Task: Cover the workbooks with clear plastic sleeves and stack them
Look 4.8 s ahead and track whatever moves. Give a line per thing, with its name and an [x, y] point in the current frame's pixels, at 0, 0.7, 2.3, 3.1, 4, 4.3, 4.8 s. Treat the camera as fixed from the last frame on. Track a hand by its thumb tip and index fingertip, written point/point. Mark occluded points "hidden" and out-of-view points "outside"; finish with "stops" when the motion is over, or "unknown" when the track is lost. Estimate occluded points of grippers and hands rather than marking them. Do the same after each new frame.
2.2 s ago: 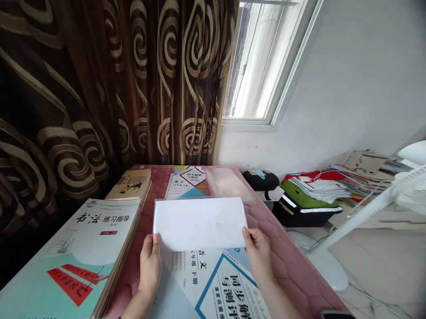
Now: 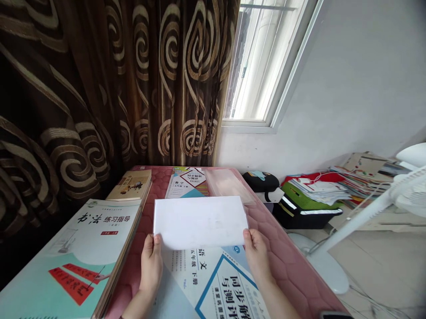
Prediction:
Chinese workbook in a clear plastic sleeve: [204, 252] [203, 253] [199, 272] [200, 269] stops
right hand: [244, 229]/[245, 241] [243, 230]/[244, 237] [236, 234]/[237, 229] [199, 227]/[202, 216] [201, 219]/[206, 211] [221, 221]/[226, 213] [220, 222]/[226, 213]

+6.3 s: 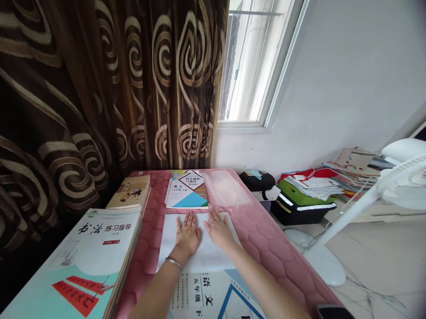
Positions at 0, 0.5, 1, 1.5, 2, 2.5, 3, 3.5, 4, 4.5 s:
left hand: [198, 228]/[195, 215] [182, 225]/[177, 214] [174, 255]/[174, 240] [174, 256]/[174, 242] [175, 255]/[174, 245] [175, 255]/[174, 243] [174, 255]/[173, 245] [173, 254]/[172, 241] [234, 248]/[230, 232] [236, 248]/[233, 233]
right hand: [204, 222]/[208, 212] [215, 224]/[221, 214] [211, 225]/[216, 218] [163, 220]/[174, 217] [162, 235]/[171, 230] [163, 224]/[170, 220] [166, 215]/[170, 214] [217, 242]/[217, 229] [230, 230]/[228, 231] [225, 211]/[231, 214]

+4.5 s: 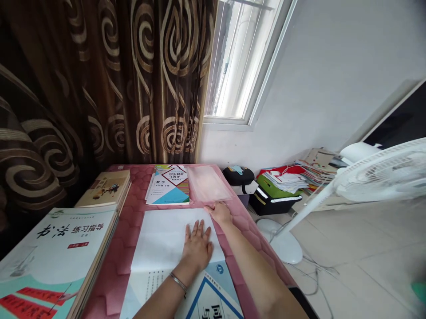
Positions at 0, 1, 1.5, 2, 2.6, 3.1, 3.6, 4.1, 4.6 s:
left hand: [213, 243]/[211, 228] [212, 243]/[212, 229] [211, 243]/[209, 228] [169, 223]/[168, 211] [164, 224]/[162, 211] [164, 222]/[163, 212] [168, 222]/[173, 213] [170, 215]/[168, 208] [145, 216]/[149, 211]
right hand: [206, 207]/[211, 210] [210, 225]/[213, 220] [207, 209]/[208, 207] [201, 221]/[202, 211] [179, 220]/[184, 210] [199, 219]/[204, 209] [217, 245]/[220, 236] unknown

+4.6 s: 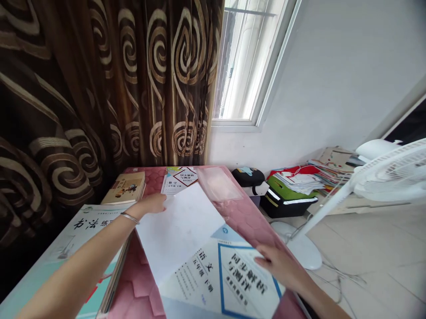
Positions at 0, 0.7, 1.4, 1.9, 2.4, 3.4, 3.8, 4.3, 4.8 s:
Chinese workbook in a clear plastic sleeve: [198, 251] [187, 260] [206, 260] [213, 256] [216, 256] [205, 257] [201, 255] stops
left hand: [164, 211]/[166, 208] [133, 250]/[128, 251] [161, 228]/[175, 229] [200, 226]/[198, 211] [225, 246]/[218, 226] [172, 239]/[178, 225] [209, 249]/[207, 232] [191, 222]/[189, 211] [178, 225]/[176, 213]
right hand: [254, 257]/[255, 262] [210, 210]/[208, 209] [179, 226]/[178, 211] unknown

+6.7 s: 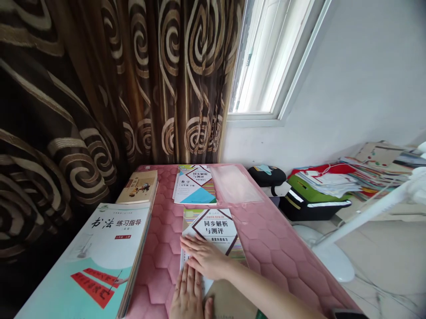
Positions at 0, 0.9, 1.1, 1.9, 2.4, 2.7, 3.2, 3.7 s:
Chinese workbook in a clear plastic sleeve: [215, 261] [215, 261] [215, 261] [218, 265] [220, 193] [212, 255] [215, 261] [210, 259]
left hand: [202, 292]/[199, 266] [194, 277]/[195, 259] unknown
right hand: [189, 255]/[180, 239] [227, 235]/[225, 222] [234, 240]/[233, 230] [234, 251]/[226, 249] [244, 230]/[229, 221] [229, 286]/[213, 274] [226, 313]/[215, 291] [207, 239]/[207, 223]

